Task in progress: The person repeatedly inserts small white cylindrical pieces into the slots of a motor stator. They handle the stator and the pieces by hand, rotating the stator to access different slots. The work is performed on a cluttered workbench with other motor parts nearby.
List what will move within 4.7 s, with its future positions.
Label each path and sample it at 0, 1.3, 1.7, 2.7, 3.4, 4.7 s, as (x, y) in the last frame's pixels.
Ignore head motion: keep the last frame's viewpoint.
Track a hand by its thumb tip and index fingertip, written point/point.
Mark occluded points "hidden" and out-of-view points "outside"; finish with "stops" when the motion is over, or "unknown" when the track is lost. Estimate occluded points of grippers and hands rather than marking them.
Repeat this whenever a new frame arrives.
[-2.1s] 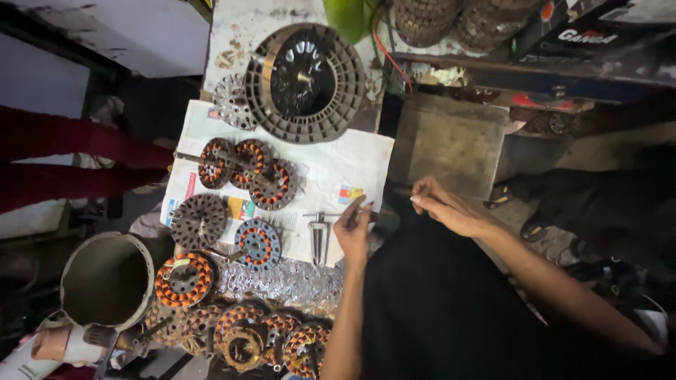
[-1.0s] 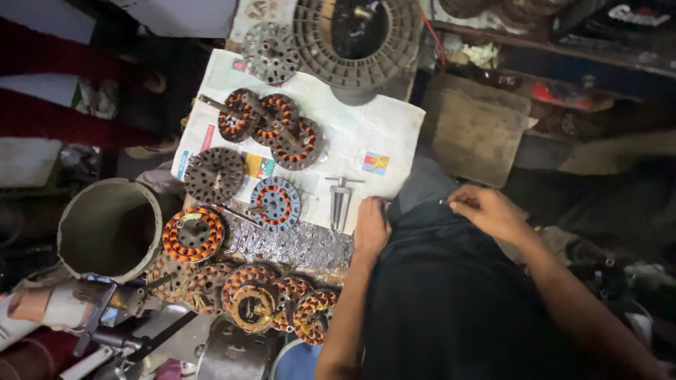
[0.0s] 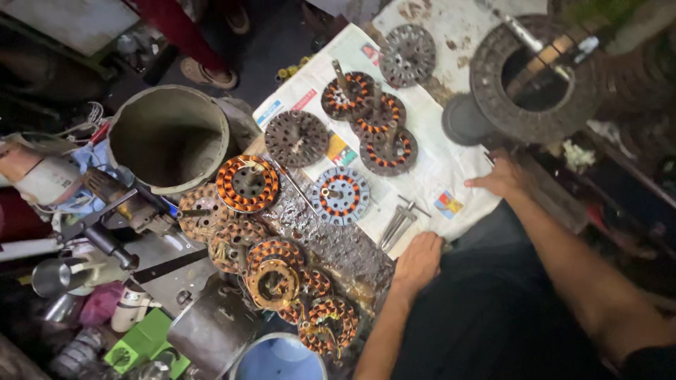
thin metal rod with white tip: (489, 158) (486, 145) (484, 143) (548, 141) (536, 163) (599, 10)
small white insulation piece: hidden hidden hidden (534, 151) (538, 167) (602, 11)
left hand: (436, 263)/(439, 245) (439, 257)/(440, 235) (447, 245)/(444, 236) (537, 153)/(531, 153) (552, 163)/(547, 162) (519, 80)/(490, 61)
right hand: (467, 186)/(494, 155) (470, 176)/(479, 143) (483, 170)/(492, 134) (549, 147)/(539, 146) (540, 163)/(539, 159) (605, 24)/(609, 22)

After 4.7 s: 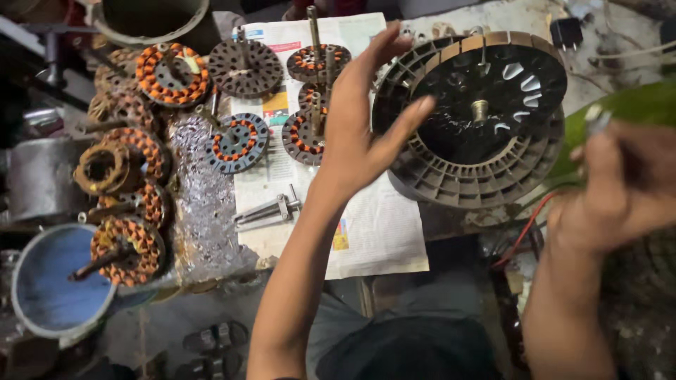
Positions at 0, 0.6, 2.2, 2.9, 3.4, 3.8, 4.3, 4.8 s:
black slotted stator with shaft: (484, 93) (473, 83) (451, 98) (477, 107) (495, 97) (509, 115) stops
thin metal rod with white tip: (595, 118) (533, 45) hidden hidden hidden hidden (674, 243) (582, 249)
small white insulation piece: (598, 122) (532, 54) hidden hidden hidden hidden hidden hidden
left hand: (415, 106)/(391, 50) (437, 118)/(417, 110) (436, 124)/(423, 79) (433, 120)/(423, 75) (473, 74)/(449, 47) (414, 108)/(387, 89) (340, 194)/(340, 190) (335, 200)/(336, 186)
right hand: (593, 142)/(599, 143) (555, 73)/(556, 68) (489, 90)/(504, 79) (502, 82)/(479, 76) (494, 51)/(487, 49) (593, 132)/(560, 128) outside/(626, 223) (597, 259)/(557, 252)

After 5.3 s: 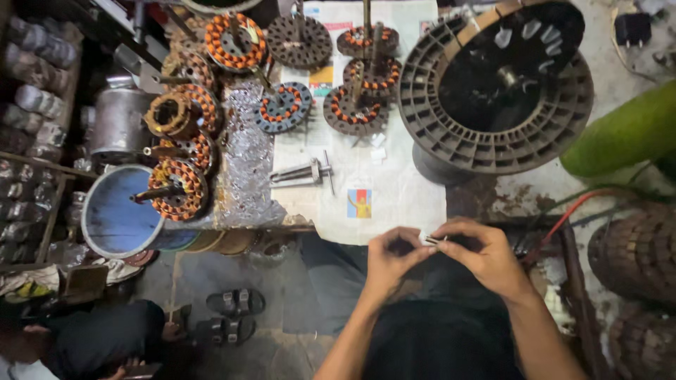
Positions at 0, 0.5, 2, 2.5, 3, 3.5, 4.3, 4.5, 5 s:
thin metal rod with white tip: (436, 242) (432, 233) (451, 258) (465, 233) (462, 247) (542, 202) (438, 243) (445, 238) (474, 244)
small white insulation piece: (425, 239) (422, 232) (425, 221) (420, 215) (418, 229) (377, 210) (430, 236) (433, 231) (434, 238)
flat white insulation paper square: hidden hidden hidden (427, 214) (423, 240) (505, 189) (549, 171) stops
left hand: (426, 245)/(419, 240) (419, 235)/(420, 224) (421, 223)/(412, 225) (414, 220)/(412, 223) (414, 232)/(404, 227) (380, 216)/(378, 207) (425, 234)/(419, 227) (426, 233)/(423, 224) (431, 242)/(429, 232)
right hand: (444, 246)/(439, 236) (437, 237)/(432, 226) (434, 221)/(442, 215) (429, 225)/(437, 221) (429, 250)/(440, 250) (508, 198)/(516, 188) (442, 252)/(440, 237) (445, 245)/(445, 228) (449, 243)/(445, 233)

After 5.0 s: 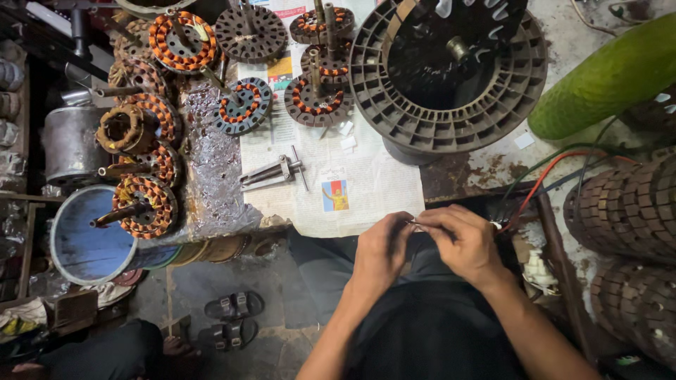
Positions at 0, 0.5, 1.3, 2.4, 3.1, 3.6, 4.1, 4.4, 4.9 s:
black slotted stator with shaft: (456, 34) (456, 34) (456, 34) (435, 42) (455, 26) stops
thin metal rod with white tip: (454, 224) (459, 232) (540, 180) (479, 13) (492, 170) (496, 226) (438, 221) (436, 214) (469, 232)
small white insulation piece: (413, 223) (413, 237) (455, 168) (427, 35) hidden hidden hidden hidden hidden
small white insulation piece: hidden hidden hidden hidden hidden (339, 152) (428, 219) (426, 213) (433, 229)
left hand: (410, 228)/(408, 217) (408, 232)/(407, 230) (397, 185)/(380, 151) (404, 72)/(398, 32) (331, 116)/(323, 109) (351, 152)/(340, 151) (423, 225)/(422, 214) (427, 218)/(424, 207) (428, 222)/(426, 221)
right hand: (429, 226)/(424, 216) (423, 244)/(421, 227) (462, 169)/(470, 171) (433, 49)/outside (621, 48)/(634, 8) (509, 236)/(504, 223) (439, 228)/(435, 215) (439, 220)/(439, 209) (440, 235)/(438, 220)

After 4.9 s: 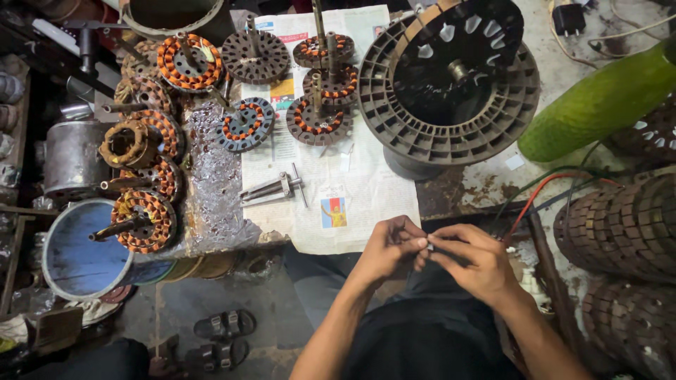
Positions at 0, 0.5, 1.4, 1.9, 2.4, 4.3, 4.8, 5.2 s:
black slotted stator with shaft: (457, 58) (457, 58) (449, 39) (439, 39) (452, 59) (435, 64) (440, 64) (446, 65)
thin metal rod with white tip: (465, 249) (492, 230) (501, 104) (488, 106) (485, 108) hidden hidden hidden
small white insulation piece: (430, 246) (437, 226) (437, 83) (414, 97) (415, 102) hidden hidden hidden
left hand: (425, 239)/(422, 238) (432, 233)/(431, 223) (398, 66)/(379, 49) (397, 59)/(379, 26) (412, 58)/(405, 31) (401, 67)/(384, 38) (402, 76)/(389, 46) (319, 111)/(308, 92)
right hand: (436, 251)/(434, 237) (450, 235)/(451, 222) (448, 89)/(452, 81) (428, 102)/(429, 94) (428, 106)/(432, 97) unknown

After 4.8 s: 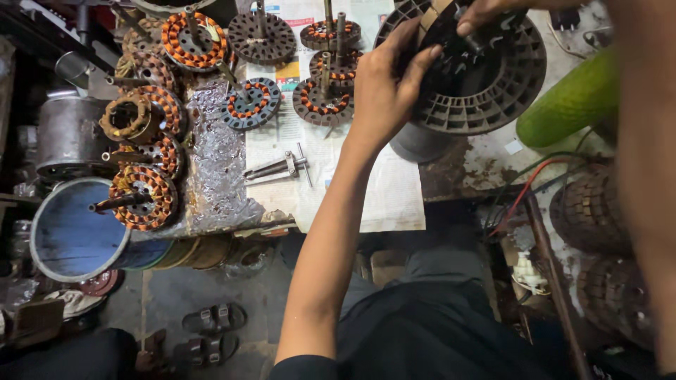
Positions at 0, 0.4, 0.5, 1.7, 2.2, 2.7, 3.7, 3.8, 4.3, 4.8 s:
thin metal rod with white tip: hidden hidden hidden (466, 210) (518, 180) (477, 223) (459, 209) (447, 212) (432, 193) (416, 189)
flat white insulation paper square: hidden hidden hidden (432, 201) (514, 151) (514, 151) (514, 151) hidden hidden hidden
small white insulation piece: hidden hidden hidden hidden hidden hidden hidden (397, 175) (416, 186) (405, 178)
left hand: (435, 46)/(423, 17) (349, 80)/(338, 62) (337, 112)/(333, 104) (417, 218)/(426, 200) (367, 166)/(355, 153) (359, 155)/(347, 152) (386, 173)/(378, 169) (395, 176)/(389, 171) (410, 185)/(409, 176) (398, 165)/(397, 160)

